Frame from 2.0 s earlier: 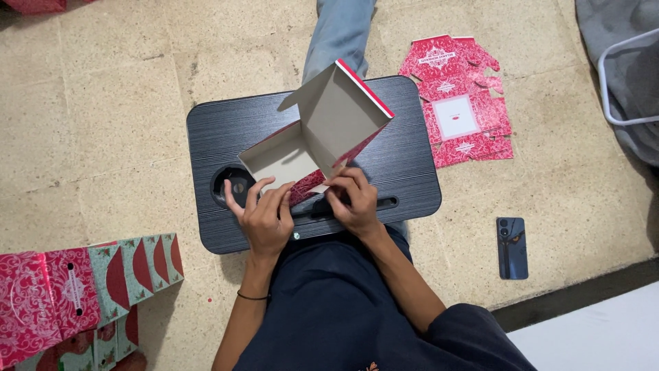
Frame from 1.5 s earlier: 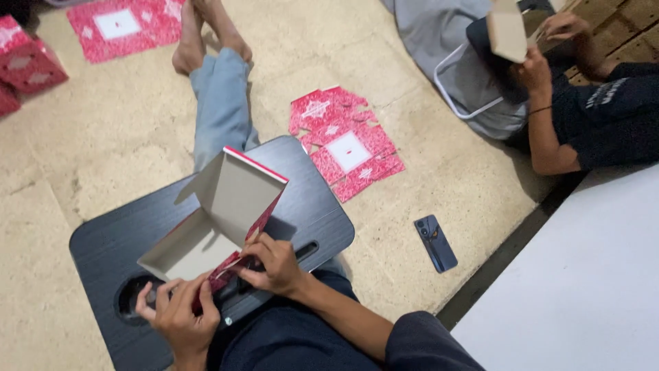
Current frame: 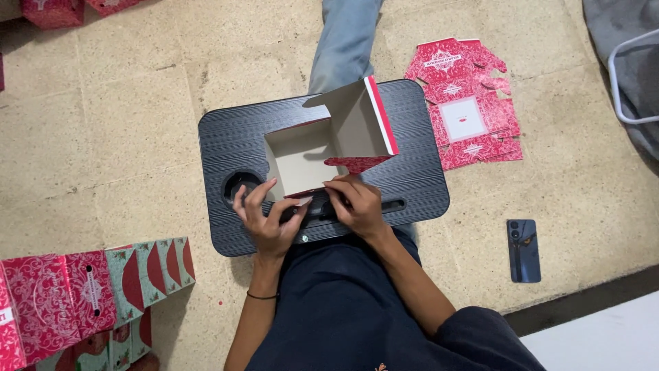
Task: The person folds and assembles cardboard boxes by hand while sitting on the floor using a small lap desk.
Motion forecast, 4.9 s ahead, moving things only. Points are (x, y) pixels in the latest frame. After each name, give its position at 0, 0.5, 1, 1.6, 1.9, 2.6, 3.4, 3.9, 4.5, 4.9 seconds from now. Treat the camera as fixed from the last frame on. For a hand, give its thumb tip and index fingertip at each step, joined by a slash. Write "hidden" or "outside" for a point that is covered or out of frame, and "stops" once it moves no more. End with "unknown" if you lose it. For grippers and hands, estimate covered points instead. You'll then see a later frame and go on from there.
pink patterned cardboard box: (321, 153) (313, 154) (313, 156) (312, 157) (308, 159) (306, 160) (301, 167) (304, 164) (305, 170) (304, 173)
left hand: (306, 198)/(296, 201) (299, 195)/(287, 201) (299, 195)/(294, 199) (304, 203)/(307, 200) (301, 201)/(302, 199) (303, 199)/(305, 196) (278, 192)/(264, 168) (272, 186)/(275, 184) (280, 189)/(273, 184) (270, 190)/(254, 172)
right hand: (327, 186)/(324, 185) (325, 193)/(323, 194) (326, 196)/(324, 198) (324, 197)/(323, 200) (322, 197)/(321, 200) (320, 202)/(317, 204) (314, 209)/(333, 179) (340, 177)/(349, 160) stops

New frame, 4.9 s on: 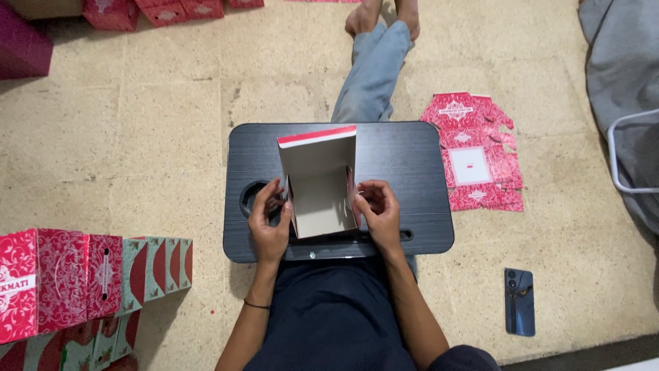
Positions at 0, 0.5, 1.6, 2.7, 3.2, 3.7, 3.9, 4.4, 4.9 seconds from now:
pink patterned cardboard box: (321, 191) (324, 189) (319, 204) (321, 196) (314, 190) stops
dark blue smartphone: (519, 302) (519, 302) (519, 302) (519, 302) (519, 302) (525, 291) (526, 293) (563, 293) (545, 290)
left hand: (288, 202)/(276, 182) (290, 202)/(281, 186) (288, 203)/(279, 199) (296, 207)/(270, 175) (289, 202)/(282, 180) (295, 198)/(290, 178) stops
right hand: (356, 196)/(363, 184) (357, 197)/(370, 174) (353, 195)/(360, 183) (348, 207)/(361, 175) (357, 203)/(369, 178) (511, 290)/(542, 290) (511, 293)/(534, 289) (563, 297)/(554, 290) (562, 297)/(540, 281)

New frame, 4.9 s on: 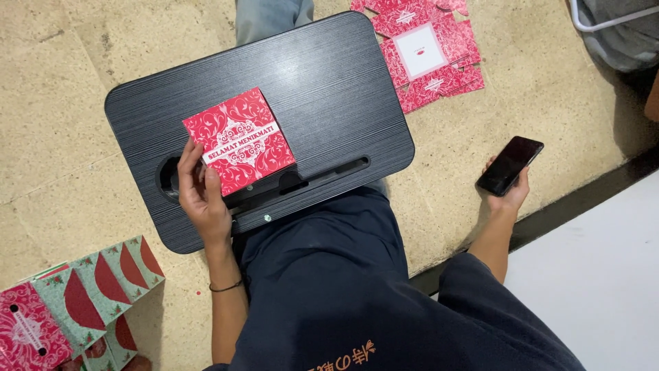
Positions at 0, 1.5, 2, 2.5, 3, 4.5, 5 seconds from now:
pink patterned cardboard box: (239, 142) (239, 142) (239, 142) (210, 129) outside hidden hidden
dark blue smartphone: (510, 166) (495, 180) hidden hidden hidden (531, 195) (531, 195)
left hand: (210, 168)/(200, 148) (228, 188)/(215, 184) (265, 156)/(195, 118) (230, 184)/(162, 163) outside (253, 181)/(211, 157) (254, 177)/(213, 153)
right hand: (526, 166)/(504, 157) (488, 211)/(506, 210) unknown

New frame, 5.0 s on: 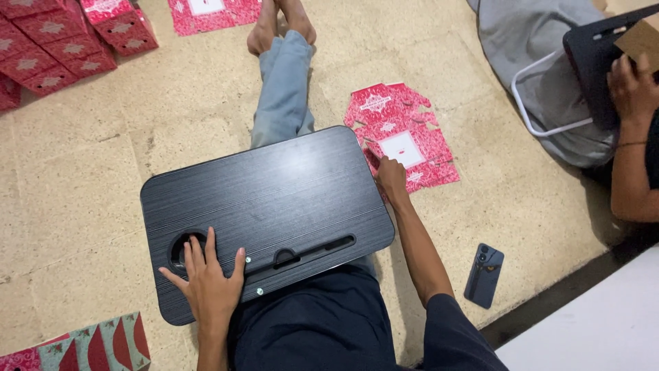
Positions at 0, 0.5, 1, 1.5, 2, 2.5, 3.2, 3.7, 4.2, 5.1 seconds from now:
flat pink die-cut box blank: (399, 139) (395, 142) (448, 102) (356, 153) (267, 216) (242, 221) (232, 238) (201, 249) (205, 246) (208, 247)
left hand: (242, 251)/(210, 229) (242, 253)/(210, 230) (242, 255)/(210, 233) (227, 259)/(200, 242) (232, 281)/(228, 272) (131, 334)/(122, 282) (298, 251)/(291, 231) (310, 243)/(301, 211) (302, 239)/(297, 209) (301, 241)/(301, 211)
right hand: (384, 169)/(384, 169) (377, 167)/(380, 175) (467, 102)/(464, 111) (345, 212)/(348, 198) (274, 278)/(269, 293) (345, 219)/(338, 209) (299, 245)/(310, 211) (306, 218)/(304, 218) (302, 197)/(307, 200) (303, 198)/(308, 201)

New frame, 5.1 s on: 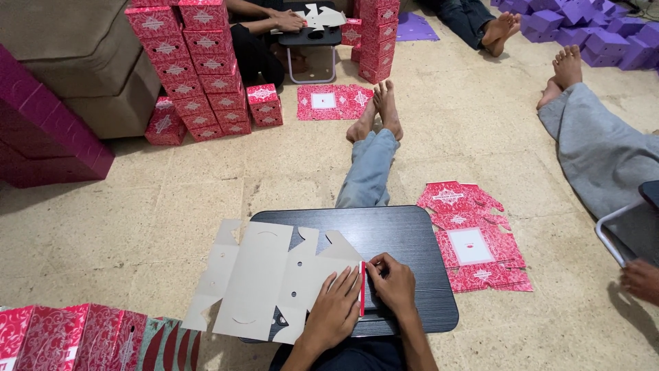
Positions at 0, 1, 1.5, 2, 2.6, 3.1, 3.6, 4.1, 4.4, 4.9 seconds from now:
flat pink die-cut box blank: (280, 282) (276, 282) (273, 287) (285, 280) (294, 285) (294, 288) stops
left hand: (359, 302)/(365, 274) (358, 302)/(362, 277) (358, 310)/(362, 281) (376, 296)/(371, 254) (382, 280)/(382, 261) (375, 265)/(383, 259) (368, 263)/(381, 254) (369, 266)/(379, 263) (368, 267)/(377, 266) (367, 269)/(375, 267)
right hand: (367, 263)/(371, 268) (347, 209)/(353, 208) (343, 215)/(349, 221) (374, 265)/(370, 243) (380, 314)/(384, 275) (376, 296)/(384, 278) (381, 260)/(389, 258) stops

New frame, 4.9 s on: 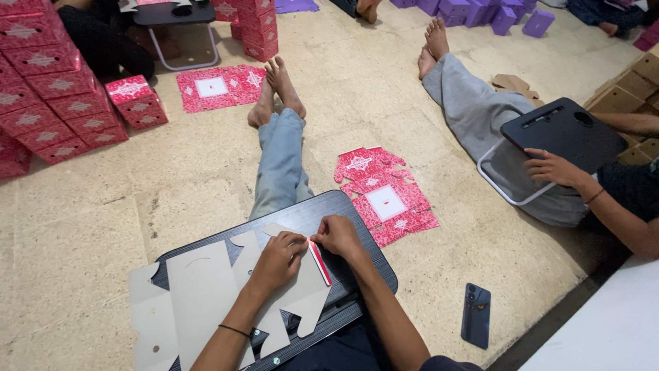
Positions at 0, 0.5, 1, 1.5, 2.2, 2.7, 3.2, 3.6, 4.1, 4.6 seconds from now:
flat pink die-cut box blank: (228, 302) (228, 304) (226, 304) (224, 303) (229, 300) (231, 295) (233, 293) stops
left hand: (301, 252)/(308, 248) (301, 253)/(308, 248) (294, 258)/(297, 245) (280, 243)/(280, 217) (298, 253)/(312, 238) (311, 252)/(312, 228) (311, 250)/(313, 225) (312, 253)/(313, 227) (313, 260)/(308, 227) (313, 266)/(308, 228)
right hand: (313, 238)/(320, 237) (327, 282)/(333, 278) (310, 260)/(319, 258) (309, 253)/(321, 254) (313, 252)/(322, 251) (330, 303)/(320, 278) (318, 314)/(311, 284) (313, 290)/(314, 284) (306, 264)/(322, 237) (311, 260)/(312, 258)

